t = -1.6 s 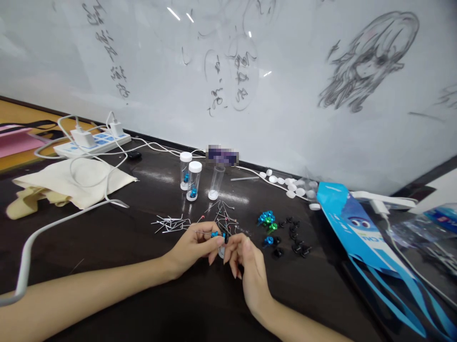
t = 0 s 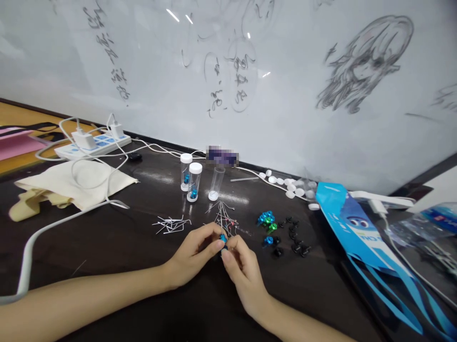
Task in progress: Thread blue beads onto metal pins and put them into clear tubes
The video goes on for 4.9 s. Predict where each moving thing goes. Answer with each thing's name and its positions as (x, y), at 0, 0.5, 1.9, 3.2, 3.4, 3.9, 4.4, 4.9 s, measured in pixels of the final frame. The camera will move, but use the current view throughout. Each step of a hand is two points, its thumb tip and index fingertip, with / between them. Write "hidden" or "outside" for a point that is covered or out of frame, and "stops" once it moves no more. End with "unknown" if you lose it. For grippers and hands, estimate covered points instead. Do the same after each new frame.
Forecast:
blue bead with metal pin: (224, 239) (219, 229) (226, 190) (218, 216) (219, 218) (224, 230) (220, 227) hidden
clear plastic tube: (216, 181) (216, 181) (233, 186) (219, 207) (220, 209) (228, 218) (226, 216) (230, 217)
white tube cap: hidden hidden hidden hidden hidden (294, 189) (252, 188) (254, 197)
left hand: (225, 241)/(226, 246) (221, 219)/(228, 234) (230, 198)/(233, 175) (226, 189)/(228, 173) (227, 190)/(231, 177) (238, 199)/(245, 193) (242, 206)/(241, 195) (247, 214)/(248, 196)
right hand: (224, 251)/(227, 264) (248, 204)/(237, 205) (271, 185)/(248, 180) (286, 199)/(287, 193) (288, 199)/(290, 193) (287, 198)/(288, 193) (256, 189)/(248, 179) (257, 203)/(243, 188)

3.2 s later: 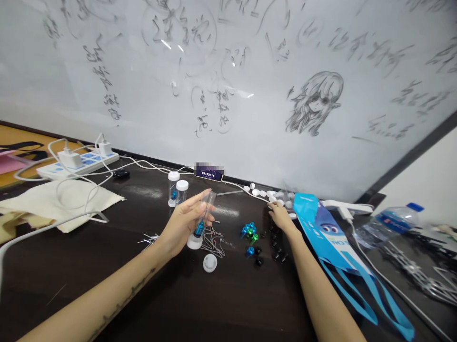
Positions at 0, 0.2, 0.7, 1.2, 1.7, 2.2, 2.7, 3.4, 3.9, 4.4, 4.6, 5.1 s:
blue bead with metal pin: (199, 229) (200, 230) (203, 240) (201, 239) hidden hidden hidden (158, 200) (163, 205) stops
clear plastic tube: (202, 220) (203, 223) (209, 230) (207, 229) (211, 229) (210, 232) (209, 233) (157, 193) (163, 199) stops
white tube cap: hidden hidden (273, 200) (230, 202) (228, 211) (227, 214) (226, 212) (158, 174) (163, 183) stops
left hand: (207, 204)/(210, 190) (208, 205)/(213, 193) (217, 212)/(224, 207) (221, 218)/(221, 209) (224, 225)/(226, 210) (225, 228)/(227, 213) (223, 226)/(225, 214) (167, 187)/(160, 176) (170, 197)/(162, 186) (174, 178)/(170, 171) (204, 214)/(202, 218) (204, 249)/(203, 248)
right hand: (267, 209)/(267, 204) (269, 210)/(270, 204) (267, 209)/(268, 204) (233, 203)/(226, 194) (232, 215)/(220, 203) (231, 219)/(220, 207) (230, 216)/(218, 204) (226, 219)/(217, 202) (228, 218)/(222, 213) (223, 223)/(225, 220) (245, 220)/(246, 214) (243, 229)/(243, 223)

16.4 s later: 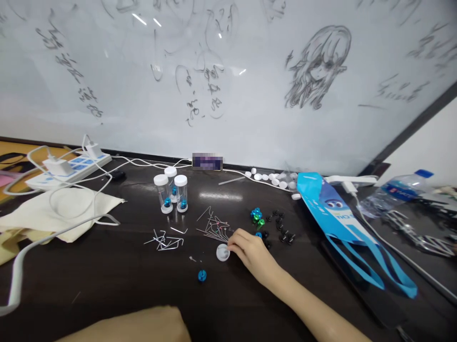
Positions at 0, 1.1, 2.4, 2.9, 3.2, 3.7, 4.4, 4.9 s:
blue bead: (202, 276) (204, 234) (195, 255) (196, 255) (196, 257) (197, 259) (196, 260) (196, 263)
straight metal pin: hidden (220, 239) hidden (195, 241) (196, 243) (194, 247) (199, 248) (190, 253)
small silver hex key: (194, 259) hidden (203, 269) (207, 258) (207, 259) (206, 260) (205, 264) (204, 265)
right hand: (229, 244)/(229, 250) (233, 241)/(232, 248) (208, 266)/(210, 275) (217, 261)/(212, 265) (218, 262)/(210, 263) (218, 264)/(210, 264) (218, 268)/(210, 265) (216, 267)/(208, 270)

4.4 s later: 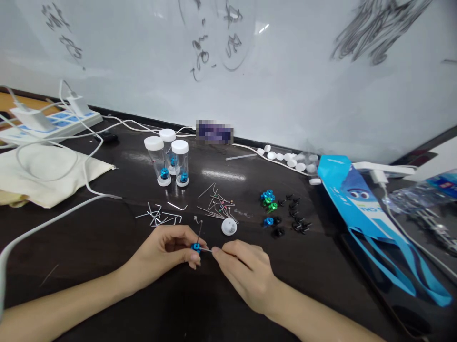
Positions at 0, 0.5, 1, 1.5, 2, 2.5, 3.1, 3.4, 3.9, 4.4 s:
blue bead: (196, 247) (195, 250) (190, 238) (192, 238) (192, 244) (191, 241) (193, 245) (193, 245) (191, 241) (192, 245)
straight metal pin: (199, 232) (189, 237) (189, 223) (192, 226) (190, 229) (191, 226) hidden hidden hidden hidden
small silver hex key: (206, 251) (205, 252) (204, 240) (203, 242) (207, 247) (207, 245) (205, 247) (205, 248) (206, 244) (205, 249)
left hand: (204, 256)/(201, 254) (205, 257)/(205, 257) (202, 240)/(202, 246) (202, 243)/(203, 244) (202, 247)/(206, 249) (203, 244)/(203, 248) (204, 253)/(205, 247) (204, 253)/(206, 249) (203, 246)/(204, 248) (204, 249)/(204, 251)
right hand: (222, 258)/(212, 254) (219, 257)/(209, 258) (216, 256)/(208, 240) (221, 254)/(208, 243) (224, 252)/(207, 247) (223, 253)/(212, 248) (221, 254)/(213, 251) (220, 254)/(210, 253) (214, 258)/(209, 247) (219, 256)/(209, 249)

